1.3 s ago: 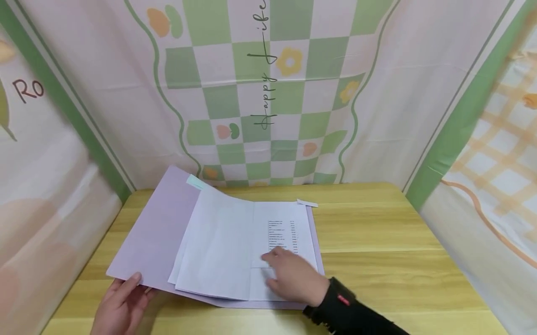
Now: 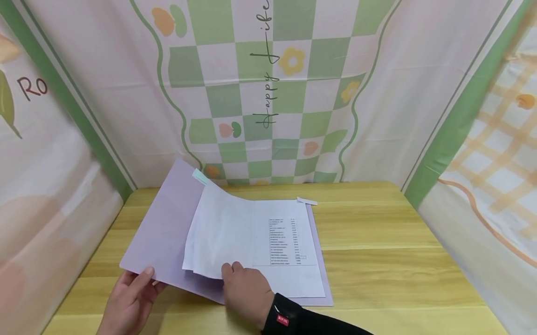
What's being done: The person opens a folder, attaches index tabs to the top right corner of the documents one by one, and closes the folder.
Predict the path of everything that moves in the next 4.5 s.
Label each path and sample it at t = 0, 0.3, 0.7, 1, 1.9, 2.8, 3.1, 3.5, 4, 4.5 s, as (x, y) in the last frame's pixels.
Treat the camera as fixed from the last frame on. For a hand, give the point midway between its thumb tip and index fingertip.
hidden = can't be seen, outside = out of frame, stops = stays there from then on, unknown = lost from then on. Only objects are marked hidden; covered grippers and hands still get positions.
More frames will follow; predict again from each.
purple folder: hidden (220, 247) (221, 247) (222, 247) (225, 247) (226, 246) (227, 246) (233, 246) (261, 248) (282, 240)
stack of printed documents: (233, 239) (239, 235) (245, 228) (252, 229) (276, 239) (280, 246) stops
right hand: (237, 283) (247, 280) (257, 280) (264, 280) (277, 289) (286, 314) (292, 325) (317, 286) (353, 269) (374, 261)

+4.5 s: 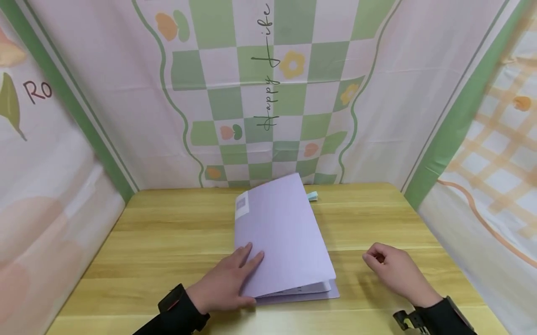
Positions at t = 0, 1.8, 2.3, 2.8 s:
left hand: (269, 279) (263, 237) (262, 239) unknown
right hand: (374, 260) (297, 271) (247, 325) unknown

